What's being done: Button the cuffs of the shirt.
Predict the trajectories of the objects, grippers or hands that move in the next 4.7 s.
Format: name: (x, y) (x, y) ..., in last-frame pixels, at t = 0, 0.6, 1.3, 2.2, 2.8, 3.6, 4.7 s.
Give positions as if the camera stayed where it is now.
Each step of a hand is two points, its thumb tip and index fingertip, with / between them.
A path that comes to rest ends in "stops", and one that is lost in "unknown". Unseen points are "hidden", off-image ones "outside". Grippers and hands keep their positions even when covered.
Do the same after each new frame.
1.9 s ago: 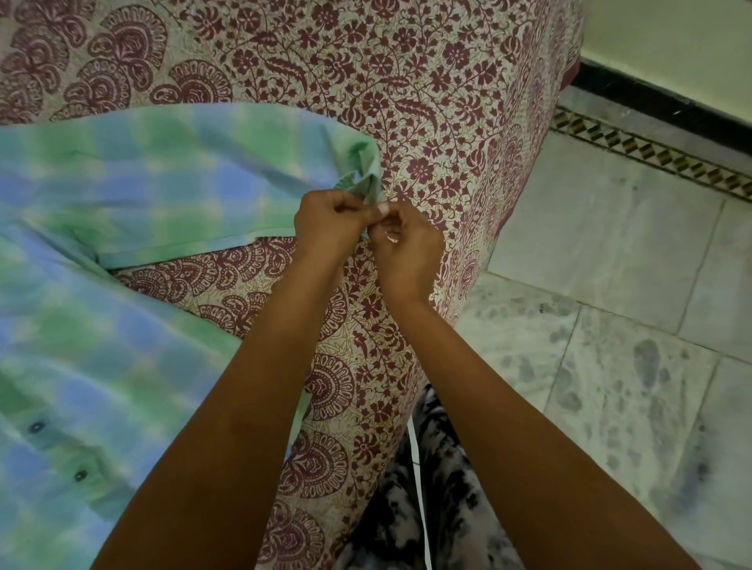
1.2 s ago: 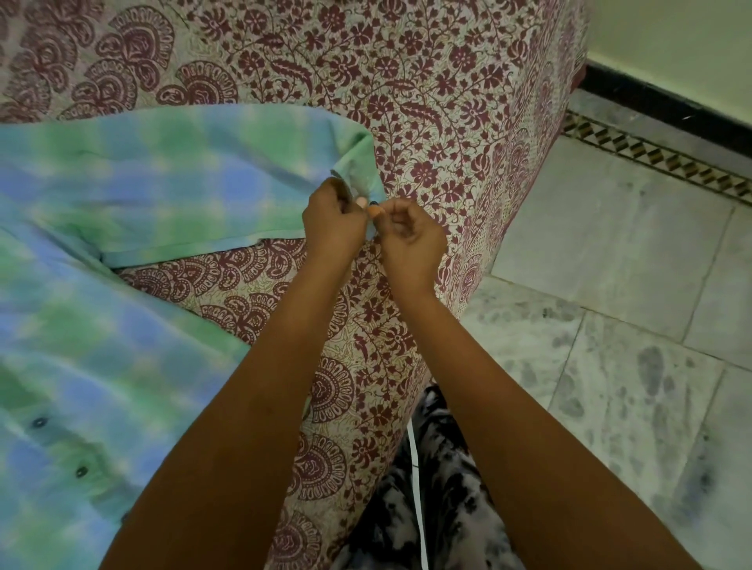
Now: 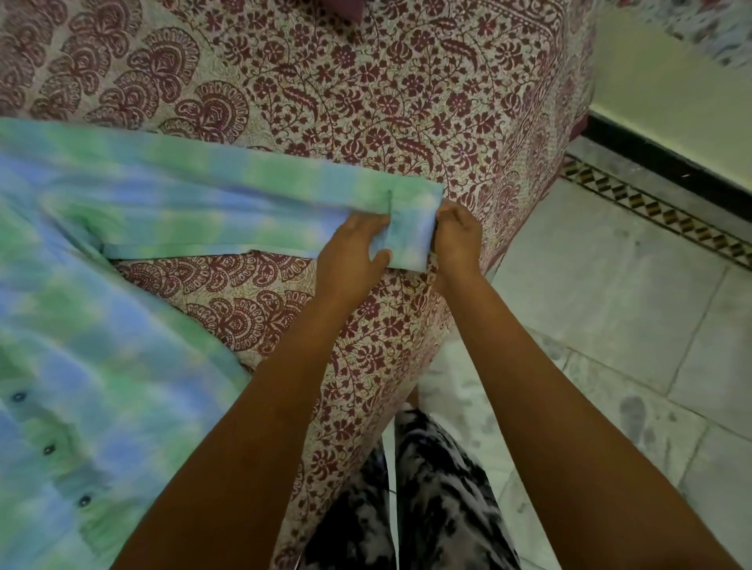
green and blue plaid shirt: (65, 341) (19, 386) (19, 386) (93, 335) (54, 357) (75, 346) (84, 361)
left hand: (390, 250)/(385, 214) (305, 308)/(284, 260) outside outside outside outside outside
right hand: (437, 212)/(426, 207) (393, 289)/(400, 255) outside outside outside outside outside

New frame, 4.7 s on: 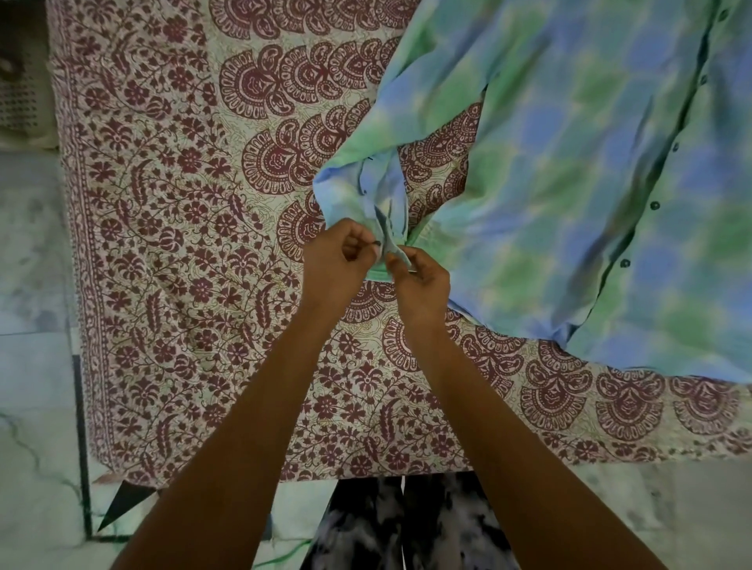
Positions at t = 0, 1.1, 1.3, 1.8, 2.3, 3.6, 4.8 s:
green and blue plaid shirt: (635, 165) (635, 177) (632, 179) (636, 182) (637, 177) (623, 183) (593, 156)
left hand: (373, 247)/(370, 242) (374, 257)/(385, 247) (388, 246)/(395, 248) (389, 243)/(388, 240) (379, 232)/(383, 229) (363, 233)/(365, 229) (286, 237)/(282, 230)
right hand: (390, 254)/(385, 250) (392, 257)/(392, 257) (391, 254)/(393, 251) (394, 251)/(395, 253) (391, 239)/(392, 243) (379, 247)/(376, 246) (358, 249)/(342, 243)

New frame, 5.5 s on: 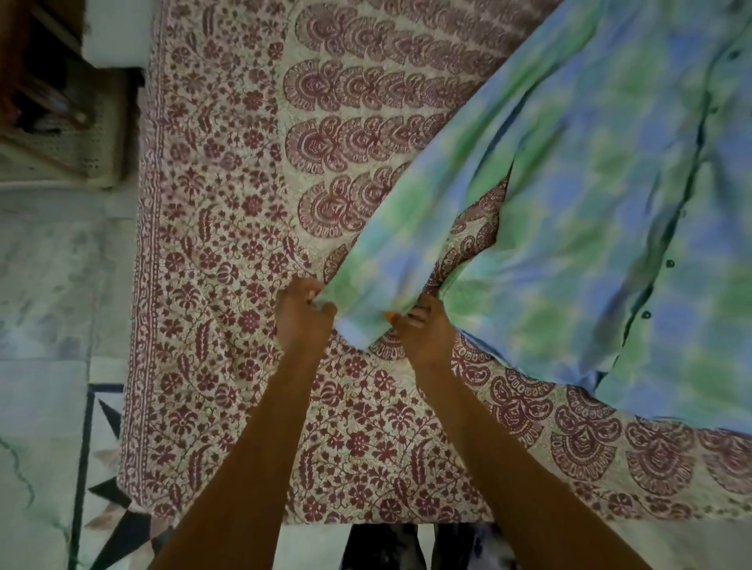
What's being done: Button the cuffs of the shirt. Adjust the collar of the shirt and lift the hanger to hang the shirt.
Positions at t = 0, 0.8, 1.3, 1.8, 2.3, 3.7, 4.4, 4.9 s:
green and blue plaid shirt: (640, 200) (569, 239) (569, 239) (569, 239) (574, 232) (568, 284) (565, 288) (577, 285)
left hand: (330, 305)/(321, 286) outside outside outside (690, 7)/outside (736, 139)/(702, 101) (740, 107)/(729, 78) (737, 94)/(740, 61)
right hand: (385, 313)/(411, 303) outside outside outside outside outside outside outside

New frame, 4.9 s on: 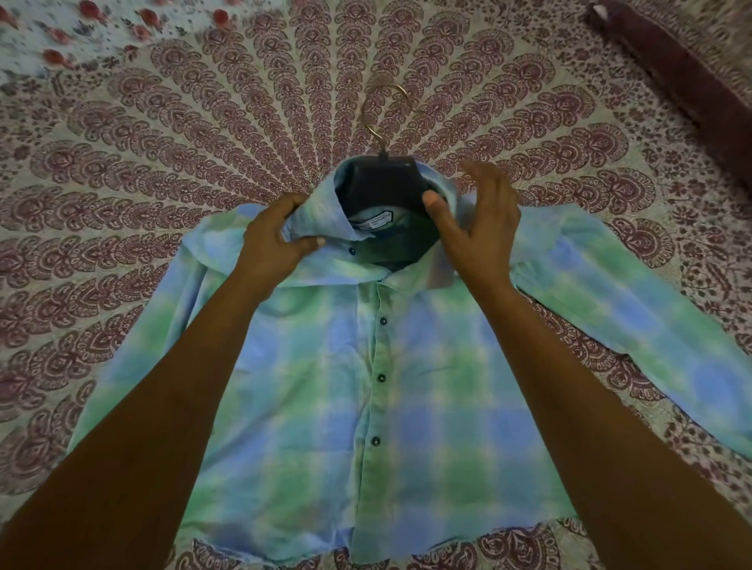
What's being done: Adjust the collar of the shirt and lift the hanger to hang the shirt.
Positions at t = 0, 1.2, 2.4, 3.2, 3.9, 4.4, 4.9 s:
black hanger with metal hook: (384, 182) (386, 239) (381, 263) (393, 247) (398, 235) (406, 236) (407, 238)
left hand: (326, 238)/(316, 210) (303, 222)/(323, 215) (371, 210)/(373, 220) (306, 278)/(297, 282) (318, 262)/(287, 258) (296, 280)/(305, 274) (323, 282)/(309, 243)
right hand: (430, 190)/(457, 167) (406, 258)/(432, 227) (406, 278)/(425, 233) (407, 261)/(427, 237) (410, 259)/(433, 232) (418, 259)/(442, 231) (423, 266)/(444, 235)

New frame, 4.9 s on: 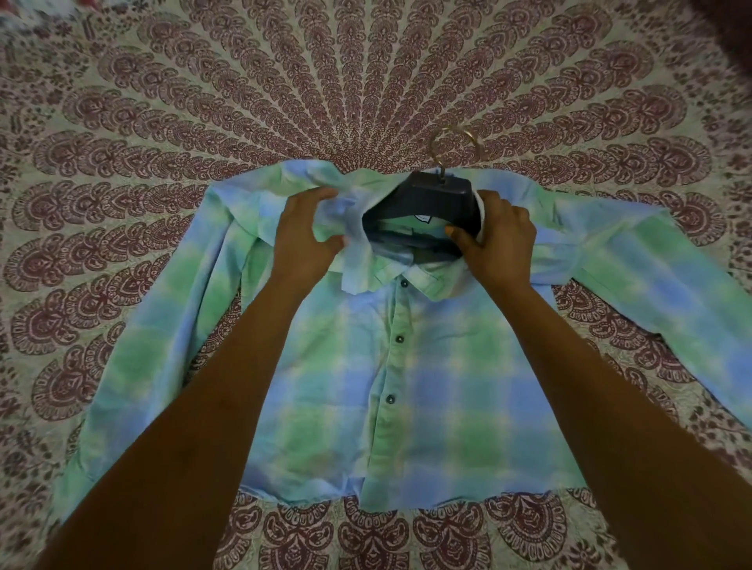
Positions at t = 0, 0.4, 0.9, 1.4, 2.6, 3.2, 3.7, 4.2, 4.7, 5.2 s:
green and blue plaid shirt: (397, 344) (399, 343) (402, 349) (494, 561) hidden hidden hidden hidden hidden hidden
left hand: (347, 237)/(335, 194) (372, 207)/(367, 192) (403, 222)/(387, 190) unknown
right hand: (452, 226)/(476, 195) (494, 208)/(486, 194) (502, 237)/(499, 209) unknown

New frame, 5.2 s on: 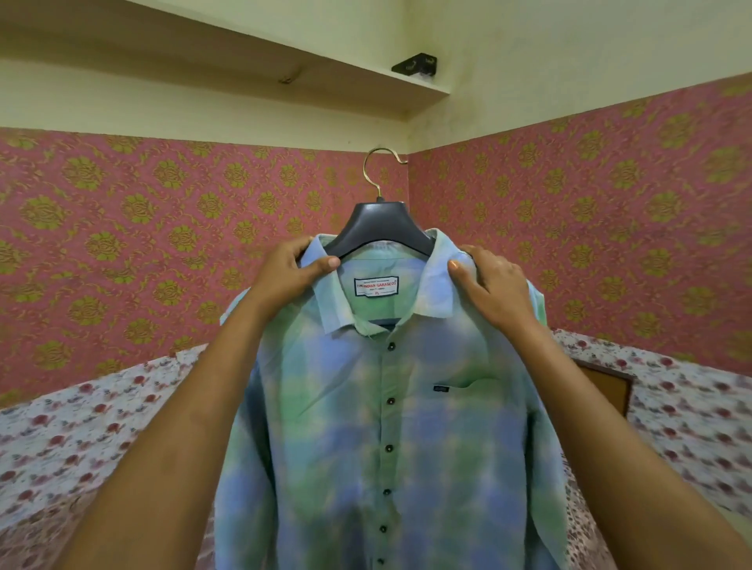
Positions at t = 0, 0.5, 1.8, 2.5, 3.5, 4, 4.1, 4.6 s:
green and blue plaid shirt: (389, 429) (614, 455) outside outside outside outside outside outside
black hanger with metal hook: (381, 222) (624, 234) outside hidden hidden hidden hidden hidden
left hand: (340, 257)/(333, 257) (575, 265)/(537, 265) outside outside unknown
right hand: (456, 261)/(459, 256) (735, 285)/(747, 305) unknown

